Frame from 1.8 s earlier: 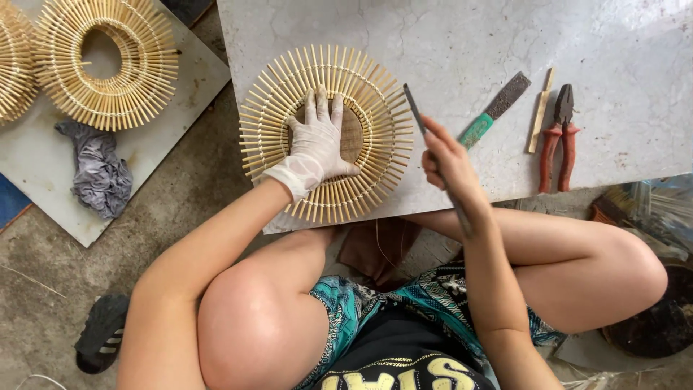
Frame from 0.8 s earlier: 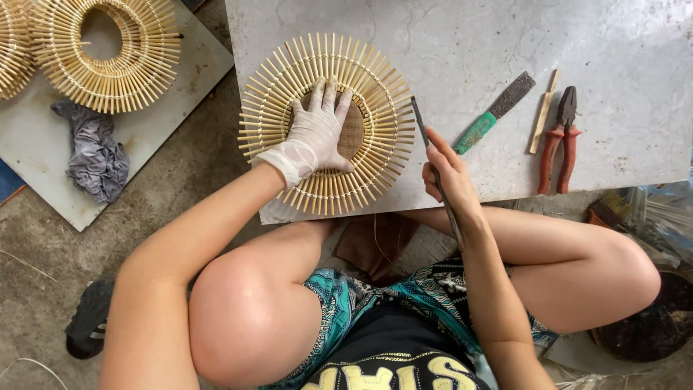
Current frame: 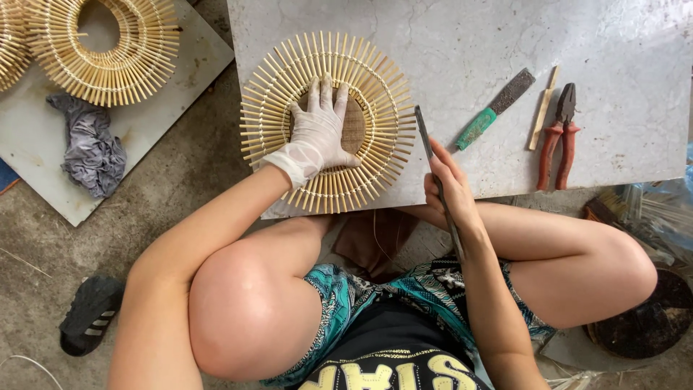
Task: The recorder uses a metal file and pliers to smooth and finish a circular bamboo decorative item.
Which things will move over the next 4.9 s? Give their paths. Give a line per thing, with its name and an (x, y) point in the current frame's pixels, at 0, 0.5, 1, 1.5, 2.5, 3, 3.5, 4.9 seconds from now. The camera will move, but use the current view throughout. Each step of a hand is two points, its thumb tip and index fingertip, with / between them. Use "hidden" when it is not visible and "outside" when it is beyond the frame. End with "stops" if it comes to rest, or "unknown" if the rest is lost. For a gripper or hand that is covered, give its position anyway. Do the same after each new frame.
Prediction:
long metal file: (440, 183) (428, 209) (472, 179) (458, 179) (455, 216) (443, 198) (452, 190) (452, 204)
left hand: (358, 168)/(341, 82) (355, 168)/(341, 80) (354, 167)/(318, 94) (353, 171)/(332, 100) (369, 160)/(348, 77) (373, 160)/(349, 77) (364, 166)/(356, 84) (372, 161)/(346, 79)
right hand: (443, 158)/(439, 136) (435, 185)/(434, 162) (472, 158)/(472, 137) (450, 158)/(447, 137) (459, 187)/(459, 163) (442, 170)/(441, 149) (451, 167)/(448, 143) (459, 168)/(460, 146)

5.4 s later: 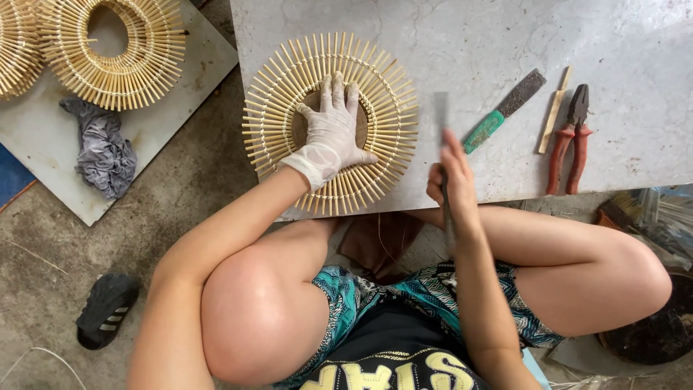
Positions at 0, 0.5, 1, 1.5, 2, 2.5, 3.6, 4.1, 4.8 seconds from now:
long metal file: (446, 175) (465, 178) (454, 173) (450, 181) (452, 194) (441, 192) (441, 150) (424, 194) (426, 201)
left hand: (375, 165)/(350, 83) (362, 170)/(356, 86) (372, 164)/(350, 84) (360, 171)/(358, 90) (347, 175)/(363, 95) (370, 159)/(346, 74) (372, 160)/(350, 77) (371, 158)/(349, 75) (365, 161)/(351, 76)
right hand: (445, 155)/(442, 133) (464, 157)/(460, 134) (449, 155)/(444, 132) (447, 161)/(444, 139) (453, 170)/(452, 145) (441, 172)/(443, 151) (445, 125)/(438, 104) (423, 177)/(420, 154) (427, 178)/(424, 155)

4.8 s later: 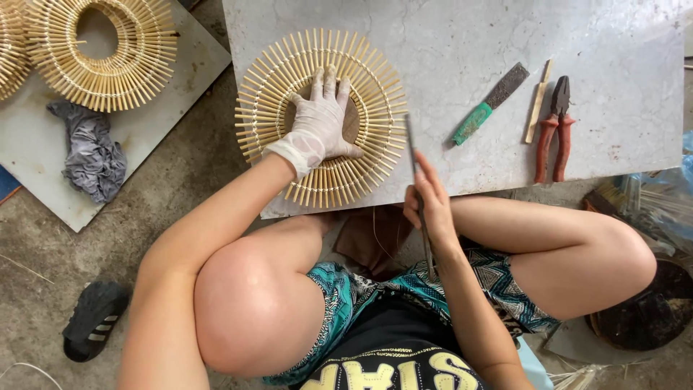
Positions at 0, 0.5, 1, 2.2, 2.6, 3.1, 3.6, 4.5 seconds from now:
long metal file: (420, 196) (441, 170) (432, 176) (448, 169) (432, 199) (465, 161) (444, 174) (455, 157)
left hand: (358, 159)/(342, 76) (356, 164)/(327, 88) (343, 169)/(334, 90) (335, 170)/(337, 88) (351, 157)/(306, 94) (345, 168)/(318, 100) (342, 172)/(320, 102) (311, 178)/(269, 127)
right hand: (421, 173)/(416, 151) (447, 146)/(440, 127) (437, 154)/(432, 132) (446, 145)/(441, 123) (431, 174)/(426, 152) (465, 138)/(462, 116) (443, 145)/(435, 126) (454, 132)/(447, 114)

